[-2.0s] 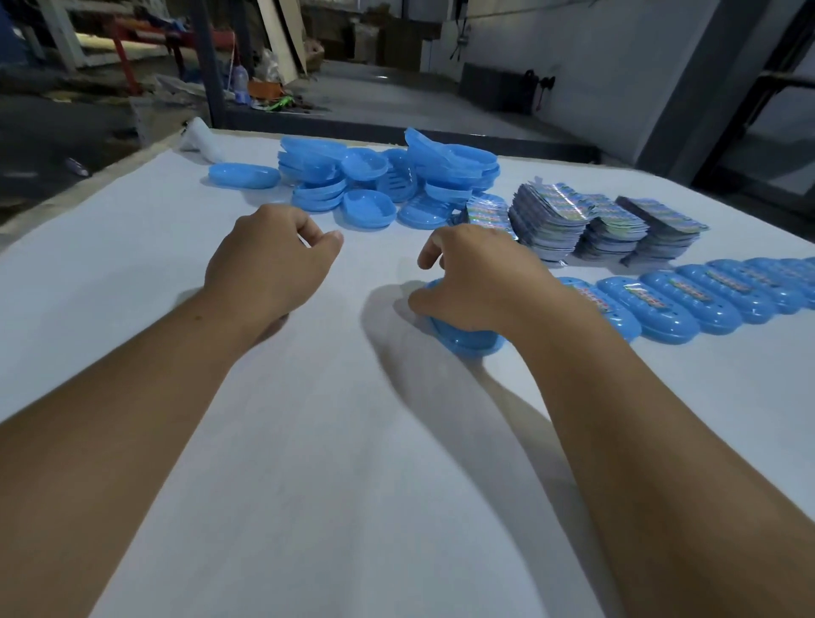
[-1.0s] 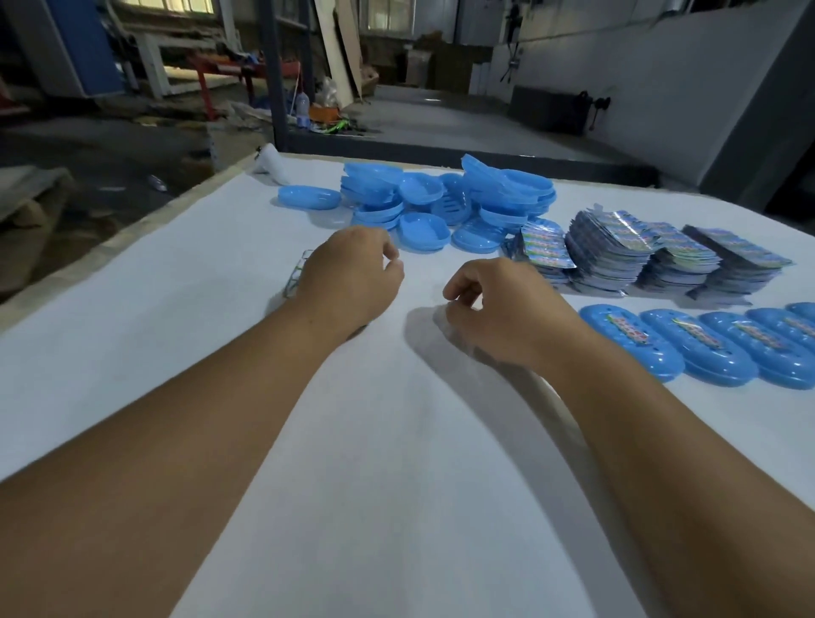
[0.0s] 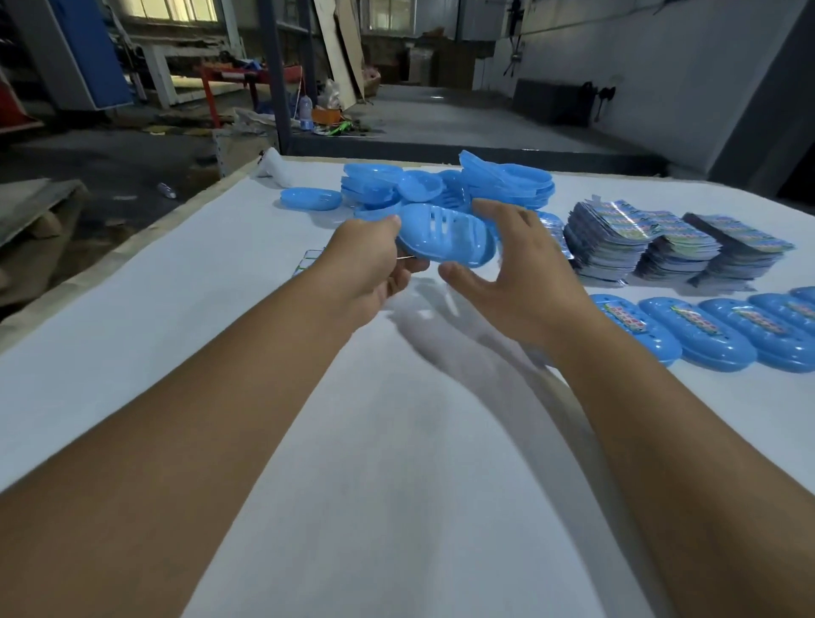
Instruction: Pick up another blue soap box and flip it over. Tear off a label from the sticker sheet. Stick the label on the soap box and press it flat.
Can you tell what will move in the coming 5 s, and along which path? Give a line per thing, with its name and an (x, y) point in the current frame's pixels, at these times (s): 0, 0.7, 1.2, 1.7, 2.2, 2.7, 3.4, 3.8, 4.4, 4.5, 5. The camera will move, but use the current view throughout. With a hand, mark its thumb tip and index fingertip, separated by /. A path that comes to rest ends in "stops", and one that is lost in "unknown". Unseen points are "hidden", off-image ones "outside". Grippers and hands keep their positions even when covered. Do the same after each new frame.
blue soap box: (446, 234) (428, 300) stops
partly used sticker sheet: hidden (342, 294) (345, 291) (413, 255) (439, 247) (439, 251) (420, 255) (376, 271) (350, 298) hidden hidden
colorful label: hidden hidden hidden (410, 269) (438, 259) (437, 262) (450, 263) (466, 263) (453, 266) (450, 267) (442, 268)
colorful label: hidden hidden hidden (403, 296) (437, 285) (438, 289) (418, 287) (372, 294) (348, 307) hidden hidden
left hand: (390, 218)/(407, 217) (355, 260)/(317, 261) (347, 274)/(324, 256) (412, 225)/(406, 230) (414, 249)/(406, 220) (430, 257)/(418, 224) (396, 253)/(379, 233) (351, 251)/(340, 235) (360, 253)/(355, 257) (401, 252)/(396, 263) (440, 256)/(439, 271)
right hand: (445, 264)/(475, 203) (432, 316)/(445, 274) (421, 318)/(441, 267) (431, 257)/(454, 213) (458, 246)/(467, 214) (434, 251)/(442, 275) (464, 251)/(461, 268) (478, 247)/(471, 261) (471, 258)/(476, 279) (467, 260)/(474, 281) (450, 260)/(456, 279)

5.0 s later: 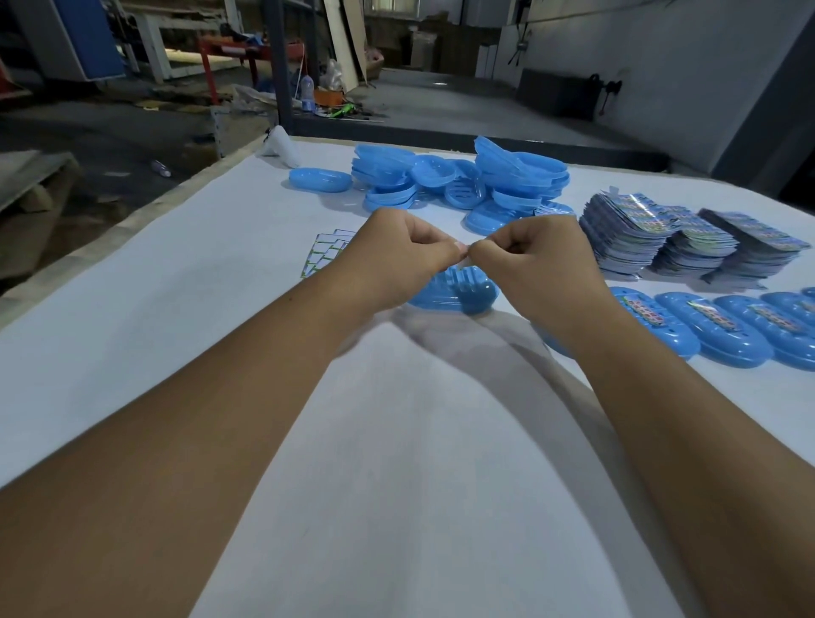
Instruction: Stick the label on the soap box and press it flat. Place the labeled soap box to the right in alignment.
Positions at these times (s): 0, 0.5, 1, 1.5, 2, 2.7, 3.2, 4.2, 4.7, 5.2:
blue soap box: (448, 289) (448, 289) (448, 289) (449, 290) (450, 290) (452, 291) (447, 288) (514, 331) (585, 334) (566, 339)
colorful label: (465, 254) (459, 246) (457, 255) (449, 273) (450, 273) (452, 274) (451, 276) hidden hidden hidden
left hand: (463, 241)/(461, 257) (459, 226)/(448, 244) (444, 242)/(435, 259) (437, 262)/(426, 280) (445, 264)/(431, 275) (444, 259)/(421, 273) (412, 218)/(396, 232) (417, 226)/(394, 247) (419, 229)/(394, 250) (433, 244)/(418, 257)
right hand: (473, 245)/(477, 266) (469, 233)/(465, 258) (479, 250)/(491, 275) (464, 266)/(477, 287) (455, 264)/(474, 289) (455, 262)/(481, 278) (484, 233)/(492, 237) (464, 310)/(504, 306) (549, 302)/(523, 265) (501, 274)/(502, 262)

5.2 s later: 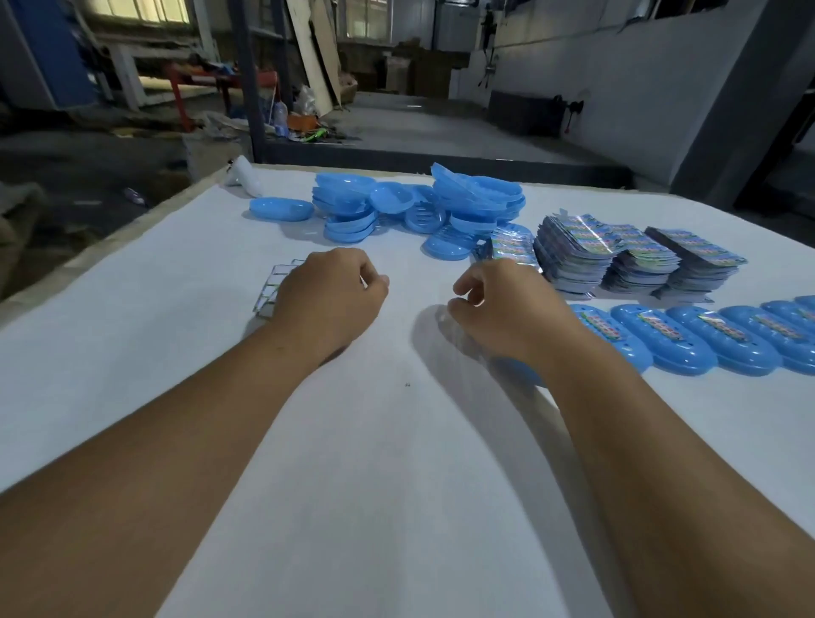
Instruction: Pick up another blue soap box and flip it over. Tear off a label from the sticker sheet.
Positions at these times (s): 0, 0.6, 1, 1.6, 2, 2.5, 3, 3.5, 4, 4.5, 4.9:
blue soap box: (450, 245) (453, 247) (442, 237) (406, 281) (410, 285) (403, 292) (402, 311) stops
partly used sticker sheet: hidden hidden hidden hidden hidden hidden hidden (316, 284) (370, 240) (414, 245) (416, 253)
colorful label: hidden hidden hidden hidden hidden hidden hidden (318, 320) (370, 279) (418, 279) (415, 285)
left hand: (384, 272)/(370, 287) (464, 256)/(436, 232) (441, 221)/(421, 233) (367, 235)/(373, 283) (375, 239)/(375, 283) (390, 308)/(399, 277) (392, 330)/(397, 300) (331, 305)/(292, 282) (365, 236)/(362, 238) (395, 278)/(387, 247) (406, 275)/(382, 254)
right hand: (452, 300)/(454, 287) (487, 259)/(483, 273) (488, 258)/(486, 276) (402, 317)/(428, 239) (405, 324)/(431, 240) (409, 316)/(427, 282) (413, 327)/(426, 316) (417, 307)/(423, 295) (413, 279)/(419, 267) (433, 262)/(446, 235) (421, 277)/(443, 278)

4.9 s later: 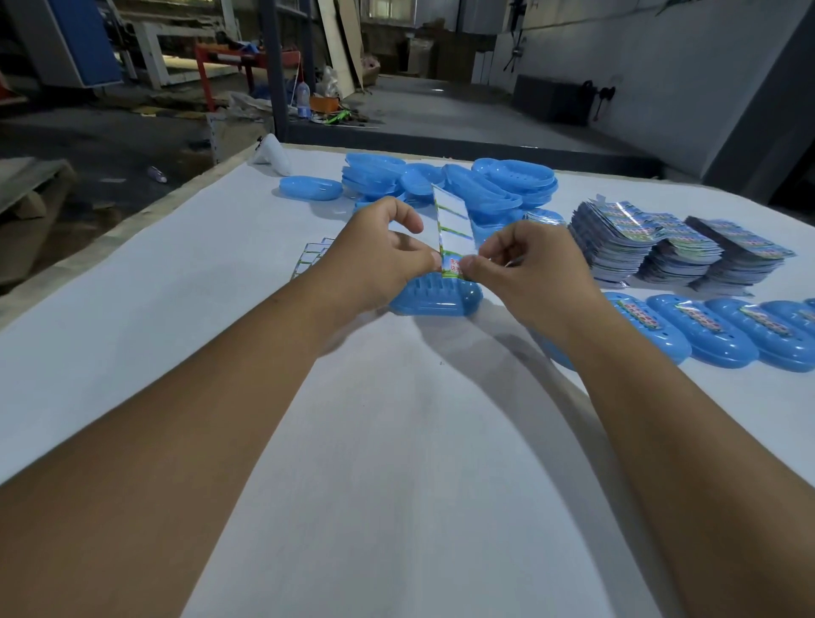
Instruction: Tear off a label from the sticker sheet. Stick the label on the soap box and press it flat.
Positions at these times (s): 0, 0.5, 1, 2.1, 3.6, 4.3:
colorful label: (452, 265) (449, 263) (462, 267) (461, 263) (434, 274) (435, 274)
left hand: (444, 255)/(422, 232) (444, 260)/(423, 239) (413, 259)/(404, 243) (453, 252)/(445, 264) (429, 270)/(410, 289) (428, 273)/(419, 288)
right hand: (458, 258)/(481, 259) (444, 260)/(455, 279) (480, 263)/(478, 285) (483, 258)/(489, 279) (456, 266)/(470, 292) (454, 268)/(468, 289)

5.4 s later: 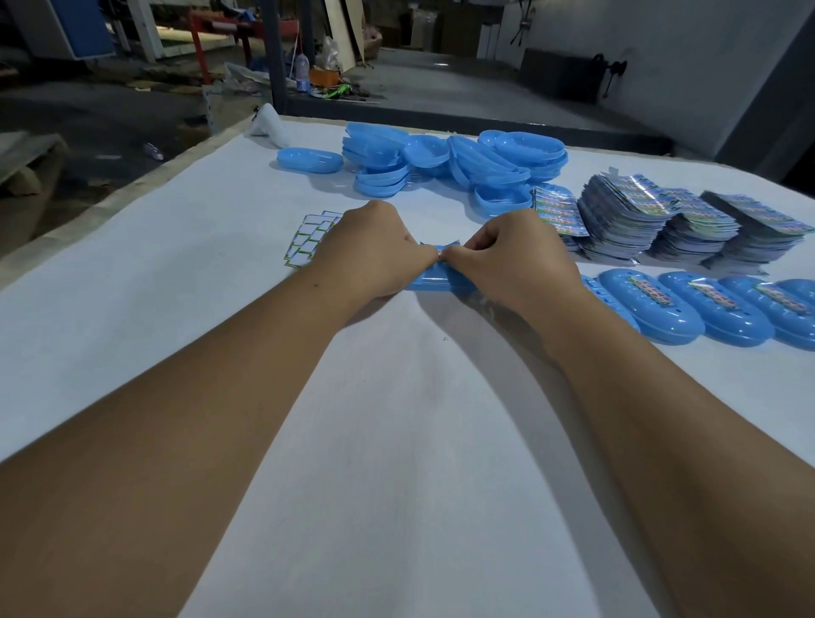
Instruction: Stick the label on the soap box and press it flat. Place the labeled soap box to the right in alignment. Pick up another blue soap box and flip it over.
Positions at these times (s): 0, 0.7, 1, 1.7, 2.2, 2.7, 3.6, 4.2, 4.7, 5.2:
blue soap box: (437, 270) (438, 270) (436, 268) (486, 302) (582, 321) (589, 331) (570, 311) stops
blue soap box: (381, 177) (381, 177) (381, 177) (381, 177) (381, 177) (381, 177) (382, 170) (386, 162) (445, 211) (448, 256)
left hand: (437, 247)/(410, 264) (431, 243)/(399, 241) (425, 225)/(396, 234) (398, 194)/(384, 204) (400, 197)/(384, 209) (403, 203)/(388, 212) (387, 184)/(377, 162) (374, 142)/(374, 157) (389, 180)/(399, 187) (446, 235)/(435, 199)
right hand: (446, 244)/(467, 270) (447, 245)/(466, 268) (458, 234)/(462, 242) (440, 279)/(457, 252) (526, 285)/(511, 260) (516, 281)/(517, 264) (492, 259)/(490, 243) (490, 244)/(490, 233) (452, 236)/(474, 174) (444, 273)/(458, 235)

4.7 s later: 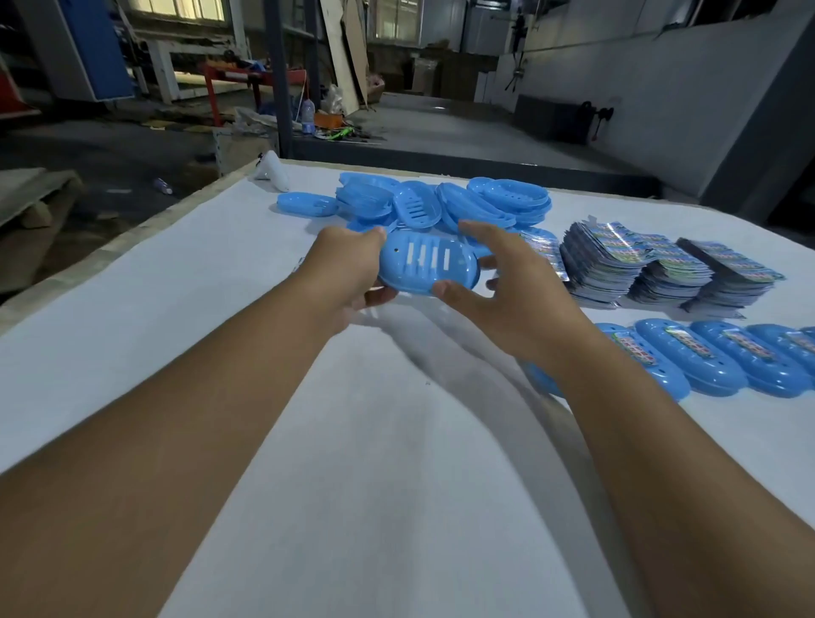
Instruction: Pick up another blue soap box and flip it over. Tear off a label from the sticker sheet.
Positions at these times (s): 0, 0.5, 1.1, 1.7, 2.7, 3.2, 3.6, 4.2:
blue soap box: (428, 262) (429, 306) (428, 318) (416, 321) stops
full colorful sticker sheet: (545, 254) (545, 254) (533, 257) (530, 246) (444, 290) (450, 291) (451, 302) (452, 312)
left hand: (378, 229)/(389, 235) (432, 282)/(422, 247) (445, 309)/(445, 287) (436, 271)/(432, 286) (409, 251)/(413, 273) (413, 248)/(416, 263) (427, 257)/(428, 268) (427, 267)/(432, 272)
right hand: (436, 283)/(458, 225) (430, 317)/(445, 280) (531, 279)/(534, 266) (546, 238)/(537, 251) (460, 247)/(474, 227) (461, 245)/(476, 229) (434, 257)/(434, 274) (443, 266)/(448, 290)

